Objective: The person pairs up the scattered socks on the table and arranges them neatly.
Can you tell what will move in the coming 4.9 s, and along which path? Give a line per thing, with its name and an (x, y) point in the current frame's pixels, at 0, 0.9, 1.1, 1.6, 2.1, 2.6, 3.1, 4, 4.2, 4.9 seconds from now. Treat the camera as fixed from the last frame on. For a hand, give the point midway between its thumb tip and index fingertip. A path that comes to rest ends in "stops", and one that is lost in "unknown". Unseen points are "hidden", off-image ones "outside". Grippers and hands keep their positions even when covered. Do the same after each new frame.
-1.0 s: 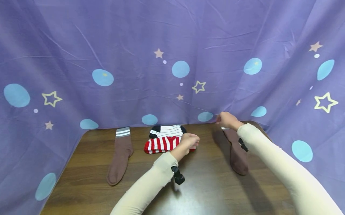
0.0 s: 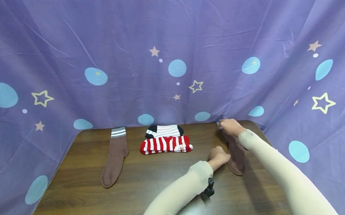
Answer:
brown sock with grey striped cuff: (236, 148) (236, 149) (236, 149) (229, 149) (219, 150) (214, 148) (214, 145) (197, 136) (197, 134) (188, 129)
left hand: (222, 157) (226, 159) (226, 160) (218, 156) (204, 152) (199, 149) (201, 149) (184, 135) (178, 132) (166, 124)
right hand: (217, 130) (219, 134) (219, 134) (218, 130) (214, 133) (219, 134) (220, 130) (219, 123) (218, 121) (212, 115)

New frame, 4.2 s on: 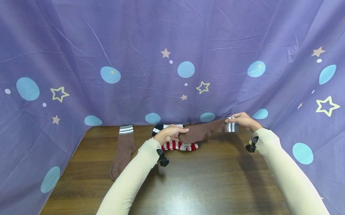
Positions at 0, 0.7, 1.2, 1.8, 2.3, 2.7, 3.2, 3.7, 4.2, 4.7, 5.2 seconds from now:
brown sock with grey striped cuff: (205, 131) (198, 125) (194, 123) (188, 123) (184, 125) (182, 125) (179, 129) (179, 134) (177, 139) (176, 143) (176, 149)
left hand: (184, 131) (173, 123) (165, 121) (156, 120) (150, 121) (148, 122) (144, 126) (144, 130) (142, 133) (141, 136) (143, 139)
right hand: (223, 122) (217, 116) (213, 114) (210, 116) (209, 119) (210, 119) (206, 121) (203, 125) (201, 129) (200, 133) (199, 138)

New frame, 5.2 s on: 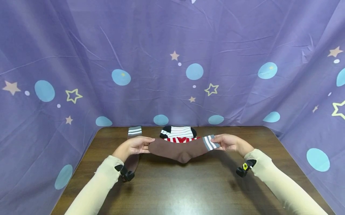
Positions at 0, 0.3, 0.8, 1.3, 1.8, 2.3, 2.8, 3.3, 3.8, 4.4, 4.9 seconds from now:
brown sock with grey striped cuff: (184, 151) (184, 153) (184, 156) (183, 159) (183, 160) (183, 162) stops
left hand: (151, 141) (151, 142) (152, 144) (153, 147) (153, 148) (153, 149) (153, 149) (152, 150) (152, 153) stops
right hand: (207, 140) (206, 141) (205, 143) (205, 145) (205, 147) (204, 149) (204, 150) (204, 151) (204, 152) stops

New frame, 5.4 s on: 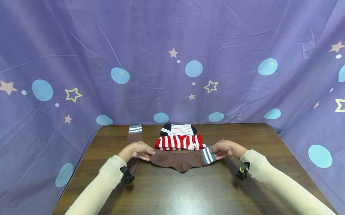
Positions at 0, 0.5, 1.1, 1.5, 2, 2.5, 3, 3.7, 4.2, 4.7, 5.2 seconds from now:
brown sock with grey striped cuff: (183, 161) (182, 161) (182, 161) (182, 161) (182, 161) (180, 162) (177, 164) (175, 166) (170, 163) (150, 165) (150, 165)
left hand: (151, 153) (150, 154) (150, 155) (150, 155) (149, 155) (149, 156) (149, 156) (149, 156) (148, 156) (144, 155) (127, 147)
right hand: (206, 152) (206, 153) (207, 154) (207, 154) (207, 155) (207, 155) (207, 155) (207, 155) (207, 155) (206, 153) (187, 131)

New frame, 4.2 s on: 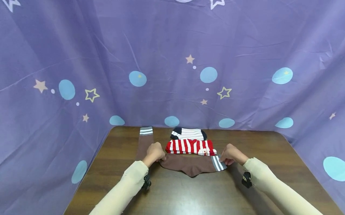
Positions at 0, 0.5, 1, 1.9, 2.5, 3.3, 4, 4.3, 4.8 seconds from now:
brown sock with grey striped cuff: (192, 165) (171, 165) stops
left hand: (159, 158) (156, 157) (139, 148) (129, 165) (132, 165) (135, 161) (128, 163) (131, 160) (124, 163)
right hand: (217, 161) (217, 159) (198, 135) (151, 136) (148, 144) (144, 140) (153, 134) (159, 135) (159, 132)

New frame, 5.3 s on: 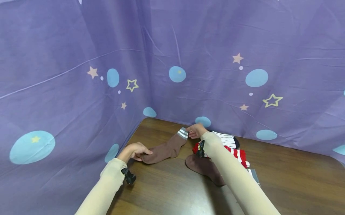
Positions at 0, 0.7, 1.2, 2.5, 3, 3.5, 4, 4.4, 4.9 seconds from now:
brown sock with grey striped cuff: (170, 148) (171, 146) (177, 141) (195, 138) (204, 137) (209, 139) (213, 141) (215, 142) (217, 144)
left hand: (146, 154) (149, 141) (156, 132) (170, 128) (173, 128) (176, 129) (179, 131) stops
right hand: (182, 131) (188, 132) (192, 129) (218, 133) (227, 134) (235, 135) (240, 136) (242, 137) (244, 138)

